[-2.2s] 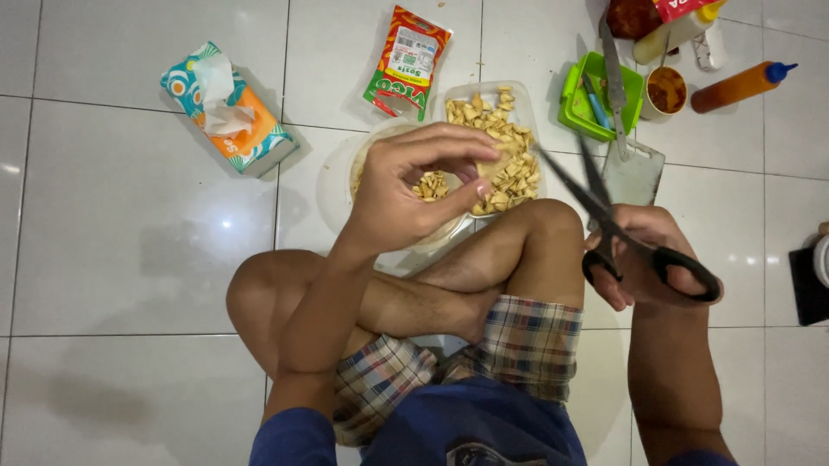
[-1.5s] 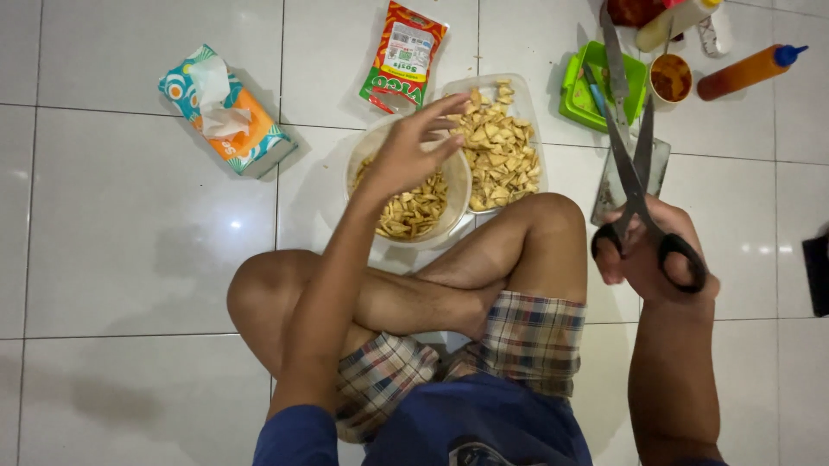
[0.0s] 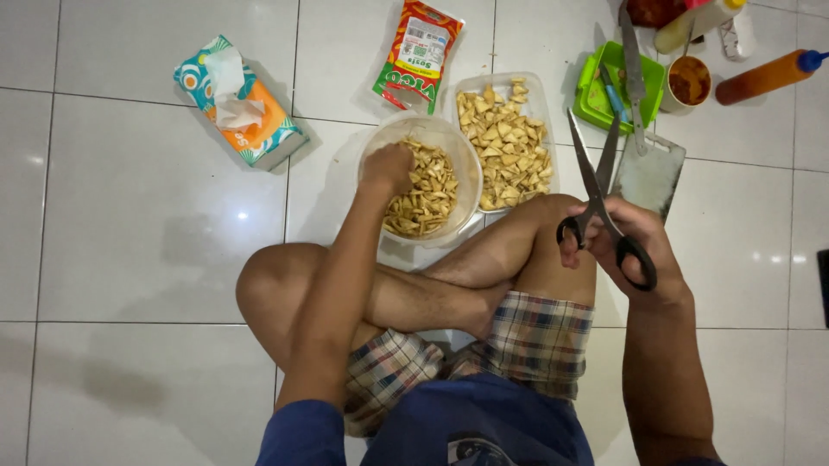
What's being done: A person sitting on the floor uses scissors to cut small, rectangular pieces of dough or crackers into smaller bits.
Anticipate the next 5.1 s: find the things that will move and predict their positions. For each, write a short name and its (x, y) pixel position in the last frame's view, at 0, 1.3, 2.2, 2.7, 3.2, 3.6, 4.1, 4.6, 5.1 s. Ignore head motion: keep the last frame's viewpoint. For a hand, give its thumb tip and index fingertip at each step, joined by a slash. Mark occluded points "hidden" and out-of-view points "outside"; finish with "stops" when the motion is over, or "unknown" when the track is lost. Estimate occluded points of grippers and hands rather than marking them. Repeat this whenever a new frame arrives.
black-handled scissors: (597, 202) (556, 220) (553, 230) (556, 230) (557, 231) (553, 228) (547, 228) (554, 229) (565, 226)
pale yellow cracker piece: hidden (472, 137) (477, 125) (477, 131) (477, 137) (483, 141) (484, 143) (493, 157) (488, 158)
left hand: (399, 183)/(405, 173) (477, 149)/(480, 127) (477, 156)/(472, 126) (473, 165)/(468, 131) (476, 173)/(474, 140) (484, 172)/(481, 138) (486, 174)/(483, 139) (497, 184)/(495, 151) (485, 181)/(491, 148)
right hand: (632, 269)/(574, 213) (580, 283)/(548, 244) (601, 292)/(561, 267) (607, 292)/(561, 253) (606, 287)/(559, 249) (601, 290)/(567, 267) (594, 297)/(559, 264) (591, 298)/(564, 267) (618, 293)/(567, 258)

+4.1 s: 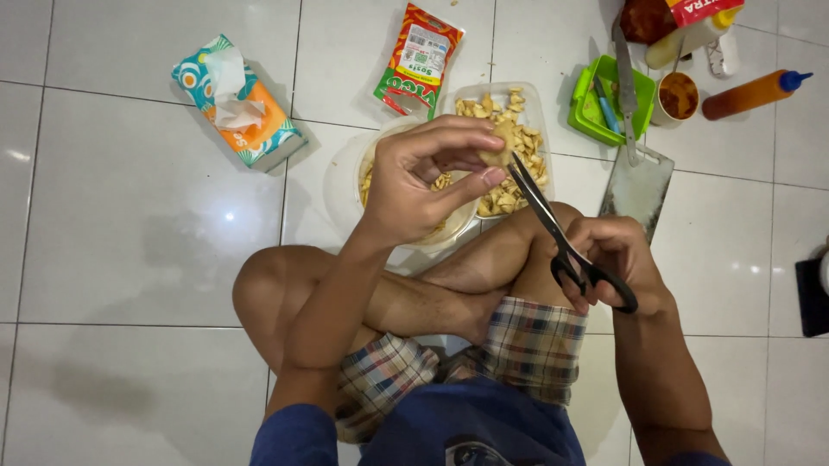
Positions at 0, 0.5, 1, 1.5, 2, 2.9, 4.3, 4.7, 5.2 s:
black-handled scissors: (556, 230) (563, 231) (574, 229) (563, 242) (570, 244) (565, 238) (575, 219) (598, 155) (656, 130)
pale yellow cracker piece: (499, 145) (508, 159) (504, 160) (491, 153) (496, 163) (499, 172) (510, 148) (557, 186) hidden
left hand: (501, 176)/(498, 142) (511, 186)/(510, 153) (500, 183)/(507, 150) (486, 166)/(496, 129) (492, 179)/(501, 145) (494, 174)/(494, 159) (502, 150)/(495, 129) (551, 190)/(551, 164) (445, 161)/(445, 138)
right hand: (604, 298)/(566, 266) (601, 299)/(572, 269) (629, 294)/(574, 260) (627, 318)/(568, 274) (634, 312)/(560, 266) (615, 296)/(569, 269) (660, 292)/(560, 237) (555, 209)/(580, 160) (602, 165)/(631, 137)

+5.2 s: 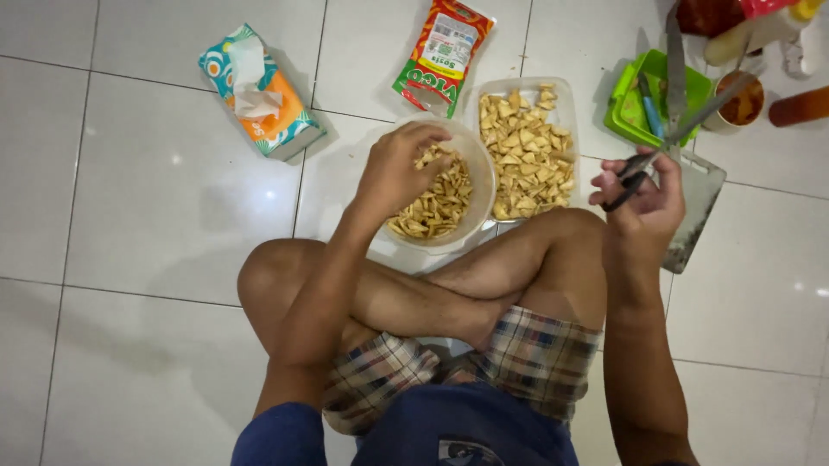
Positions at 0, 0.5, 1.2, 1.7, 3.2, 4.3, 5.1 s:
black-handled scissors: (666, 145) (661, 155) (608, 157) (579, 174) (573, 183) (549, 232) (543, 254)
left hand: (442, 165)/(444, 141) (409, 181)/(406, 176) (477, 157)/(476, 131) (473, 154)/(472, 129) (465, 144)/(469, 131) (462, 165)/(463, 131) (473, 181)/(460, 145)
right hand: (604, 180)/(640, 151) (607, 186)/(635, 163) (557, 211)/(584, 171) (538, 224)/(562, 178) (556, 242)/(552, 182) (560, 304)/(525, 223) (581, 332)/(526, 268)

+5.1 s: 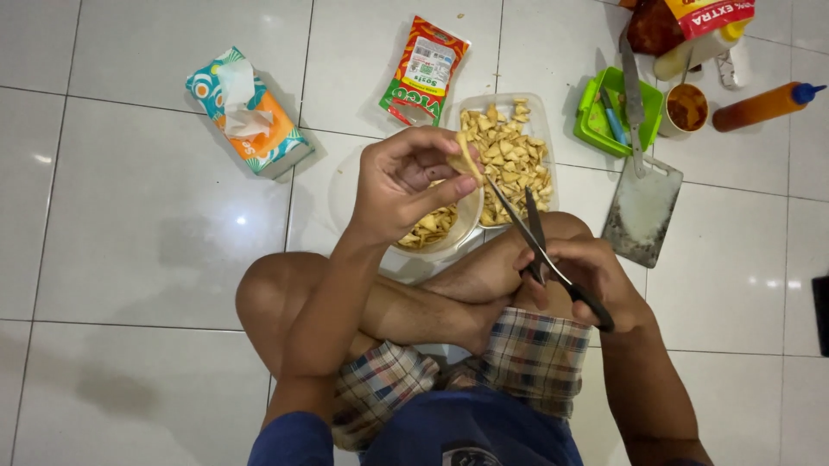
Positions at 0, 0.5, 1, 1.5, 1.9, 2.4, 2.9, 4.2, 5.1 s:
black-handled scissors: (540, 252) (545, 258) (548, 256) (543, 257) (544, 252) (549, 249) (551, 250) (579, 239) (555, 261)
pale yellow cracker piece: (465, 158) (468, 159) (470, 167) (477, 179) (485, 170) (490, 176) (493, 182) (493, 183) (493, 175)
left hand: (470, 186)/(456, 153) (475, 193)/(464, 149) (478, 195)/(469, 154) (479, 209)/(476, 165) (484, 189)/(483, 162) (492, 199)/(490, 171) (498, 204)/(497, 174) (489, 191)/(495, 160) (490, 190)/(493, 156)
right hand: (582, 323)/(523, 267) (600, 322)/(531, 283) (606, 309)/(533, 285) (606, 317)/(543, 294) (593, 310)/(544, 291) (610, 307)/(541, 290) (609, 304)/(541, 292) (639, 307)/(545, 265) (623, 340)/(529, 291)

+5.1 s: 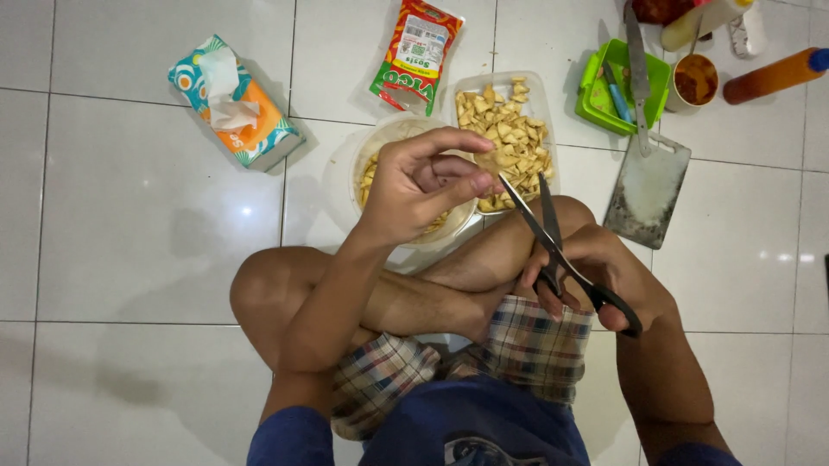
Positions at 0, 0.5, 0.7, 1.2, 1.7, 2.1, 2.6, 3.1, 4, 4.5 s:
black-handled scissors: (554, 251) (548, 247) (545, 249) (577, 236) (626, 225) (659, 220) (662, 208) (655, 215) (546, 243) (545, 246)
pale yellow cracker piece: (488, 163) (503, 166) (501, 161) (507, 168) hidden hidden hidden hidden hidden hidden
left hand: (486, 179)/(488, 143) (493, 177)/(495, 152) (495, 173)/(495, 147) (500, 177)/(500, 152) (484, 98)/(501, 94) (455, 125)/(456, 123) (404, 167)/(407, 153) (407, 159)/(409, 156) (465, 181)/(464, 137) (459, 163)/(457, 155)
right hand: (625, 333)/(529, 282) (639, 314)/(529, 289) (629, 312)/(524, 285) (671, 300)/(556, 268) (682, 291)/(592, 255) (719, 288)/(602, 236) (722, 277)/(601, 220) (714, 284)/(595, 226) (609, 322)/(511, 259) (604, 329)/(510, 266)

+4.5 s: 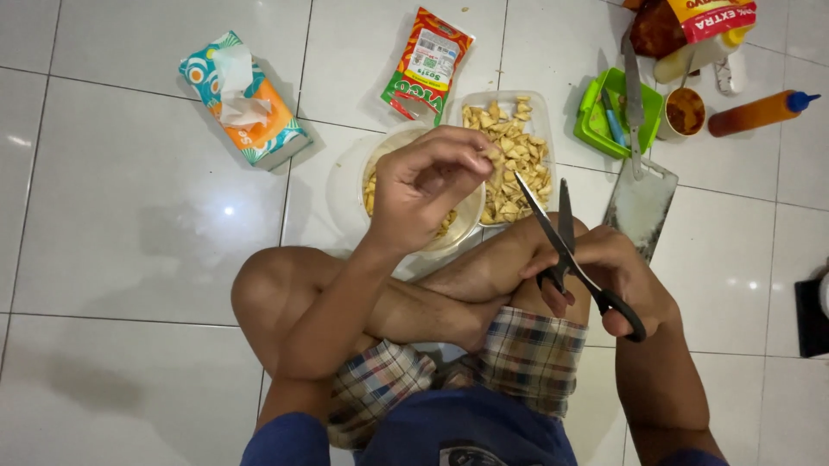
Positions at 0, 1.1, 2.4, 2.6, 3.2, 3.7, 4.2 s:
pale yellow cracker piece: (494, 157) (494, 174) (506, 179) (512, 181) (516, 188) (499, 204) (499, 206)
left hand: (486, 173)/(486, 164) (495, 194)/(498, 159) (504, 198)/(505, 172) (507, 201)/(509, 172) (513, 210)/(516, 178) (494, 213)/(498, 201) (489, 224)/(495, 216)
right hand: (626, 339)/(528, 275) (638, 329)/(553, 295) (603, 325)/(555, 301) (623, 327)/(557, 297) (630, 323)/(560, 299) (612, 319)/(569, 310) (620, 324)/(568, 317)

